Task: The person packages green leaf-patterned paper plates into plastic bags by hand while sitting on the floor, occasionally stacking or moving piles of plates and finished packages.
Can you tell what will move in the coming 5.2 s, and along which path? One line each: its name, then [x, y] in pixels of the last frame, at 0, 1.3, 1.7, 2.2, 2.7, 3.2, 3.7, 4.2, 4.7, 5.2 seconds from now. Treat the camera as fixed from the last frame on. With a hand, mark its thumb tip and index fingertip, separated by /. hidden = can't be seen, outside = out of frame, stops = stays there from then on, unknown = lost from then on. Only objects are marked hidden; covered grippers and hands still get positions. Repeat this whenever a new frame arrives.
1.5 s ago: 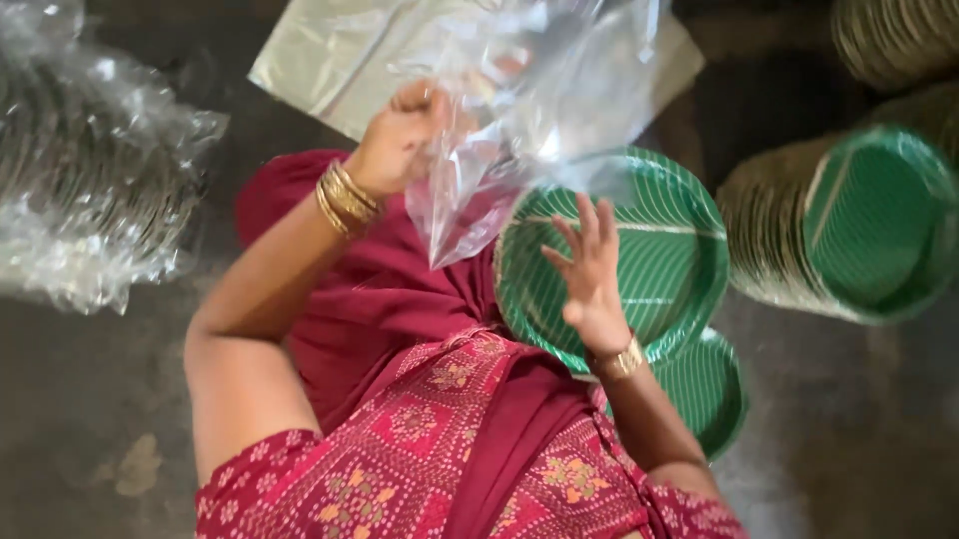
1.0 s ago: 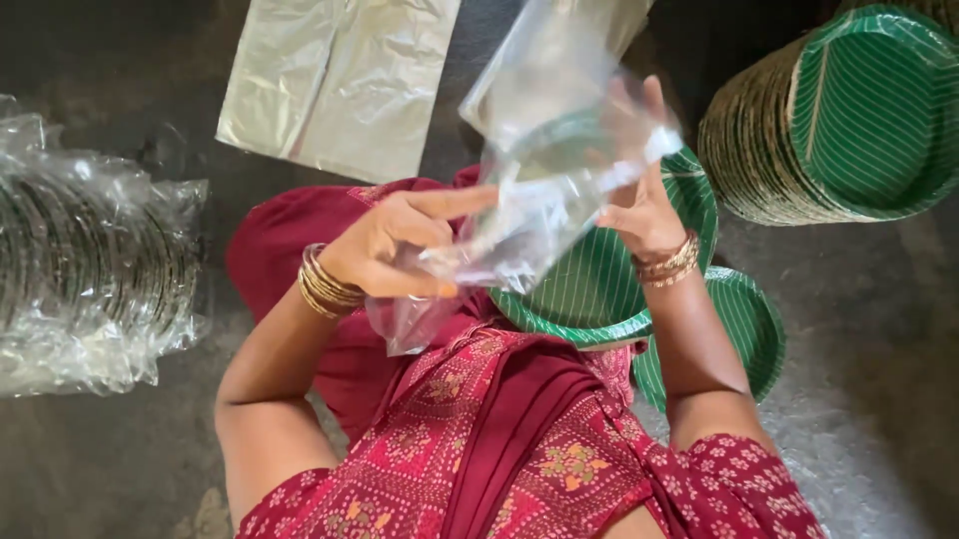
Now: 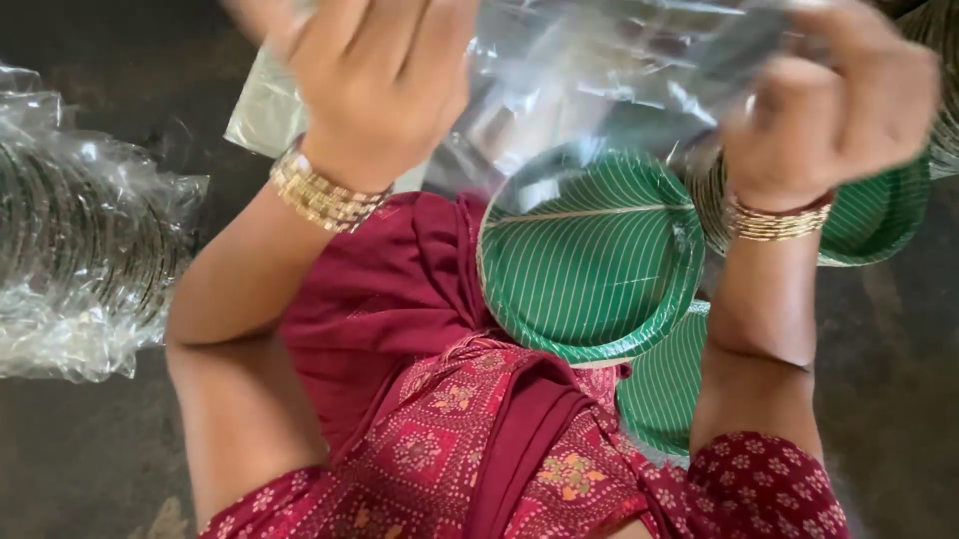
clear plastic bag: [607, 82] [528, 189] [524, 187] [518, 196] [511, 197] [525, 204] [531, 206] [532, 201] [528, 213] [543, 212]
left hand: [441, 48]/[468, 28] [548, 296]/[547, 252] [556, 256]/[545, 219] [553, 260]/[546, 224] [557, 268]/[551, 232] [535, 248]/[530, 245] [547, 242]/[539, 237] [554, 255]/[554, 235] [550, 262]/[545, 259] [492, 208]/[502, 200]
right hand: [761, 54]/[754, 74] [586, 247]/[581, 246] [584, 259]/[576, 239] [581, 259]/[576, 256] [569, 267]/[577, 266] [580, 261]/[567, 268] [572, 268]/[559, 260] [575, 269]/[574, 267] [577, 279]/[574, 304] [653, 249]/[673, 250]

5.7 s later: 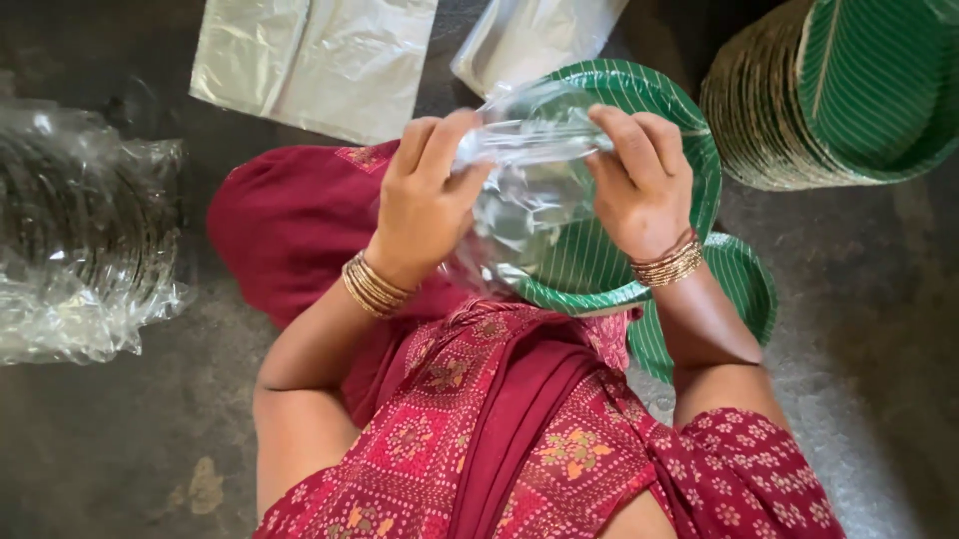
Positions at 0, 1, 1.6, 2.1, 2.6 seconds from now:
clear plastic bag: [527, 172] [581, 5] [571, 113] [515, 110] [525, 135]
bunch of green paper plates: [599, 187] [599, 187] [599, 187] [516, 181] [510, 159]
left hand: [478, 170]/[480, 158] outside [497, 194]/[483, 190] [389, 186]/[423, 181] [408, 227]/[421, 208]
right hand: [592, 150]/[589, 134] [733, 59]/outside [691, 181]/[725, 139] [635, 188]/[619, 164] [615, 244]/[615, 226]

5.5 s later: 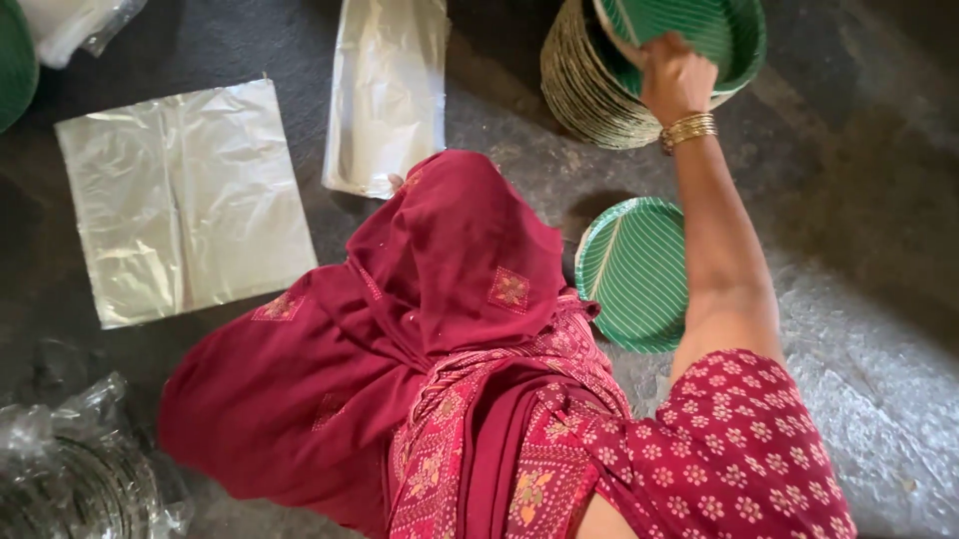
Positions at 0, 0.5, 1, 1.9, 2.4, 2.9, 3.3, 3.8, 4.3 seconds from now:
small stack of green paper plates: [644, 274] [644, 274] [644, 274] [644, 274] [657, 264] [478, 214] hidden hidden hidden
bunch of green paper plates: [682, 27] [317, 303] [336, 364] [81, 358] [449, 228] [400, 305] [385, 256] [345, 247] [346, 249]
right hand: [645, 63]/[646, 60] [422, 283]/[413, 277] [372, 363]/[356, 342] [490, 346]/[457, 330] [648, 347]/[640, 318] [517, 320]/[511, 314] [596, 170]/[586, 161] [658, 107]/[665, 90] [665, 111]/[665, 87]

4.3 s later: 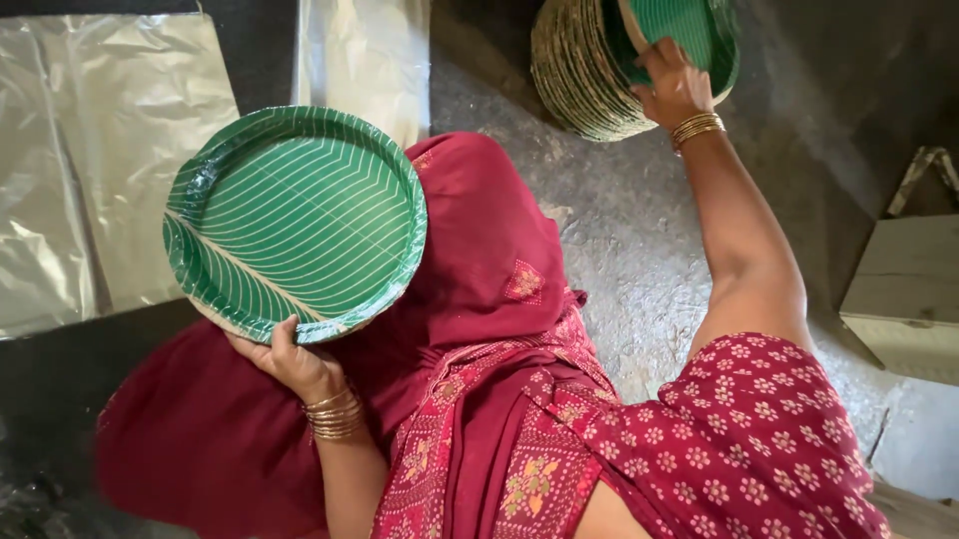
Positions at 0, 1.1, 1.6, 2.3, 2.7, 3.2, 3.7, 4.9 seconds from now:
bunch of green paper plates: [294, 225] [421, 231] [406, 246] [424, 285] [444, 292] [443, 281] [452, 237] [452, 237]
few green paper plates: [677, 27] [683, 1] [491, 127] hidden hidden hidden hidden hidden
clear plastic bag: hidden hidden hidden hidden [141, 243] [113, 273] [287, 280] [392, 233]
left hand: [292, 322]/[226, 301] [343, 305]/[304, 260] [356, 257]/[330, 224] [238, 223]/[207, 222] [207, 239]/[190, 239] [184, 242]/[175, 231] [452, 363]/[458, 349] [380, 327]/[381, 330]
right hand: [637, 90]/[639, 65] [663, 67]/[677, 42] [520, 243]/[493, 239] [478, 379]/[415, 358] [475, 394]/[427, 366] [463, 359]/[428, 346] [430, 296]/[413, 254] [454, 242]/[442, 259]

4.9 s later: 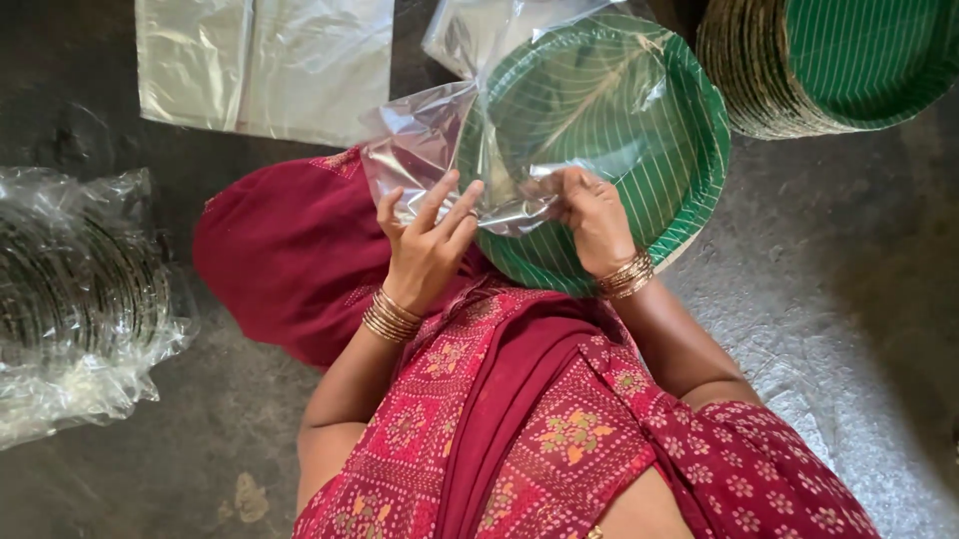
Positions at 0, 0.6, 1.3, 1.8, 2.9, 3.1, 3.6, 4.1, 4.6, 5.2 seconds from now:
clear plastic bag: [517, 135] [530, 133] [518, 158] [496, 174] [472, 170] [480, 170] [458, 179] [449, 167] [472, 160] [503, 144]
crumpled clear plastic bag: hidden hidden hidden [285, 102] [311, 86] stops
left hand: [468, 219]/[467, 224] [456, 211]/[449, 214] [535, 221]/[529, 218] [187, 112]/[182, 106] [514, 187]/[538, 138] [518, 192]/[532, 147] [523, 212]/[520, 165] [532, 230]/[525, 186] [545, 238]/[534, 216] [447, 173]/[458, 154]
right hand: [569, 169]/[550, 183] [558, 191]/[554, 177] [553, 210]/[554, 218] [590, 180]/[579, 192] [561, 198]/[543, 203] [556, 217]/[545, 207] [554, 215]/[553, 194] [555, 213]/[550, 212] [544, 220]/[551, 221] [568, 180]/[605, 175]

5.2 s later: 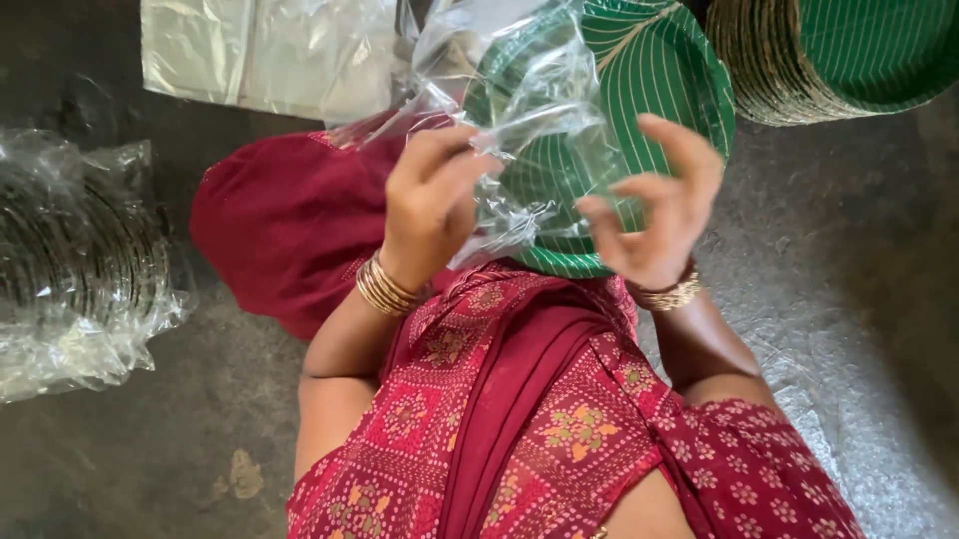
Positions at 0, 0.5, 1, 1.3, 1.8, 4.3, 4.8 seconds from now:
bunch of green paper plates: [599, 135] [599, 135] [599, 135] [599, 135] [543, 137] hidden hidden
clear plastic bag: [524, 135] [537, 67] outside outside [584, 19] hidden hidden
left hand: [465, 163]/[478, 143] [421, 71]/[401, 14] outside outside [428, 115]/[474, 112] outside unknown
right hand: [589, 175]/[627, 171] [608, 109]/[585, 76] outside [699, 34]/outside [690, 79]/[742, 35] [510, 143]/[505, 126] [508, 141]/[503, 125]

